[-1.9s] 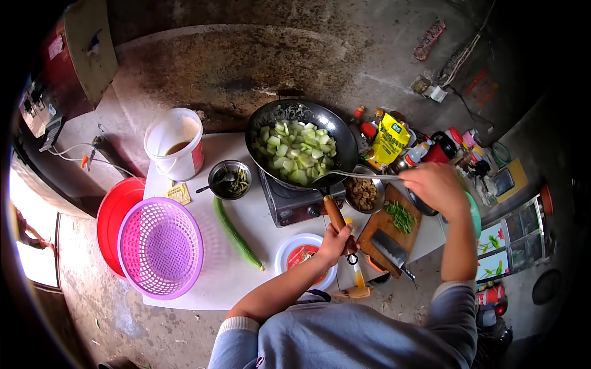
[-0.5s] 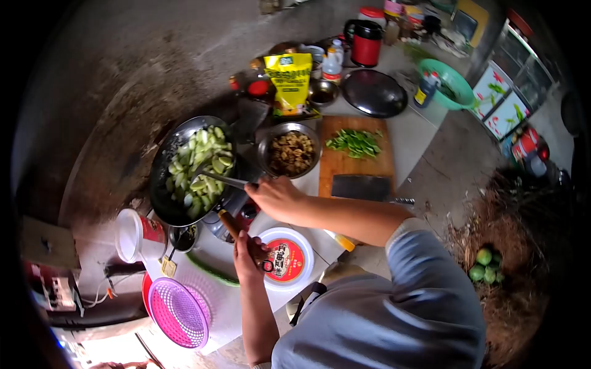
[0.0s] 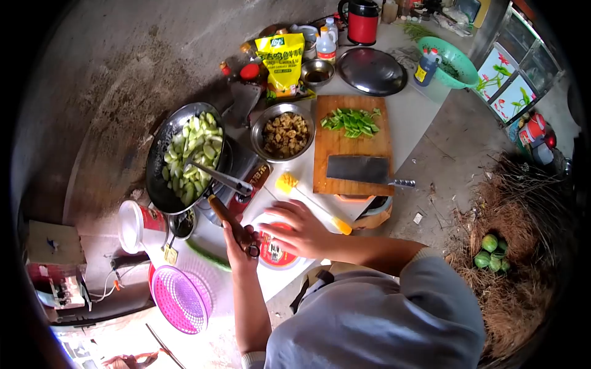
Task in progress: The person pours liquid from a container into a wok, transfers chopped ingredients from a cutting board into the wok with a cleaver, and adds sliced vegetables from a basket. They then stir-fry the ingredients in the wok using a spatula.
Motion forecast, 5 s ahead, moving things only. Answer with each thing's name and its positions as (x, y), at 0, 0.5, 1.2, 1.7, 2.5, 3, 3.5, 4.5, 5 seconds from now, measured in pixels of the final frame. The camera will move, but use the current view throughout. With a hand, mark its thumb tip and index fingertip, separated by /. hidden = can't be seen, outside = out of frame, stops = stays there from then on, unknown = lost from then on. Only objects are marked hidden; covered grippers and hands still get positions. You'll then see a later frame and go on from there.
round plastic lid with red label: (278, 246) (278, 246) (282, 244) (286, 248) (207, 271) (129, 239) (133, 227) (125, 232) (127, 229)
left hand: (224, 224)/(237, 216) (276, 291)/(281, 288) (310, 351)/(313, 350) (275, 301)/(272, 299) (198, 289)/(185, 283) (118, 261)/(114, 259) (118, 248)/(118, 248) (124, 237)/(125, 237) (178, 264)/(181, 263)
right hand: (268, 238)/(255, 223) (344, 262)/(354, 262) (295, 236)/(304, 226) (302, 232)/(305, 220) (237, 284)/(238, 264) (220, 297)/(210, 279) (239, 299)/(234, 280) (213, 299)/(213, 297) (227, 187)/(220, 175)

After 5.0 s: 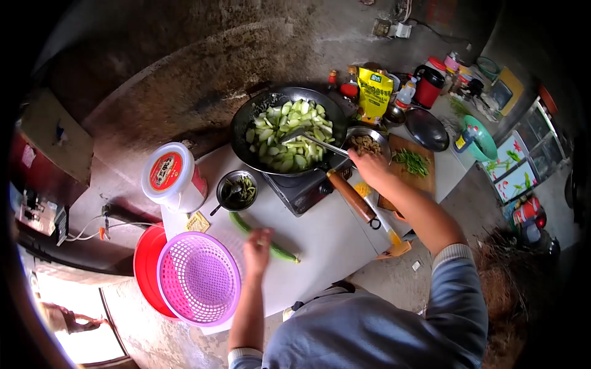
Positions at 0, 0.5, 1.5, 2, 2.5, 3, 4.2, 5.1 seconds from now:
metal spatula: (323, 144) (362, 129) (317, 128) (321, 129) (326, 126) (288, 136) (311, 125) (344, 103)
left hand: (253, 226)/(255, 226) (365, 184)/(361, 188) stops
right hand: (362, 160)/(357, 149) (411, 114)/(414, 115) (337, 126)/(339, 131) (368, 126)/(363, 118) (362, 118)/(359, 120) (331, 127)/(323, 123) (351, 118)/(344, 115) (373, 109)/(374, 110)

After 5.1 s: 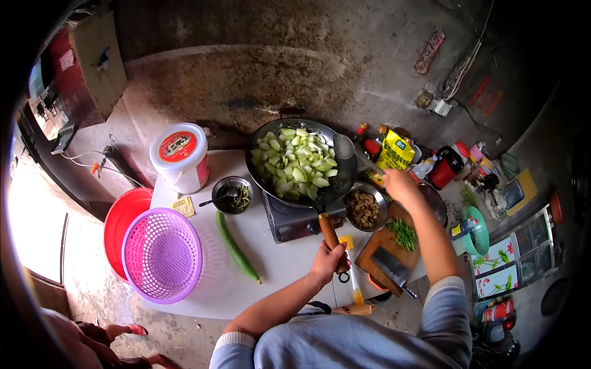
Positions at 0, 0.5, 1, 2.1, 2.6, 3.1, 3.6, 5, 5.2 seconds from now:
metal spatula: (362, 159) (328, 175) (335, 176) (313, 150) (331, 142) (339, 170) (338, 176) (359, 185) (340, 183)
right hand: (384, 174)/(385, 175) (349, 185)/(347, 188) (384, 194)/(381, 186) (343, 150)/(340, 148) (356, 144)/(349, 140) (376, 179)/(369, 173) (374, 179)/(376, 180) (405, 194)/(401, 185) (376, 184)/(371, 182)

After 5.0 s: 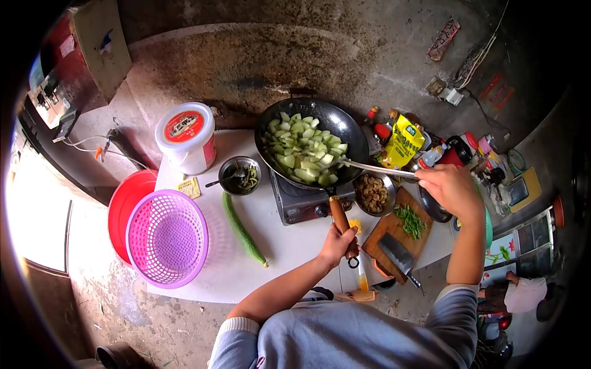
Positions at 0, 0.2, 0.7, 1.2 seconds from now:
metal spatula: (375, 169) (354, 166) (323, 154) (341, 148)
right hand: (421, 180)/(417, 171) (391, 169)/(386, 166) (364, 161)/(356, 158) (368, 168)/(363, 161)

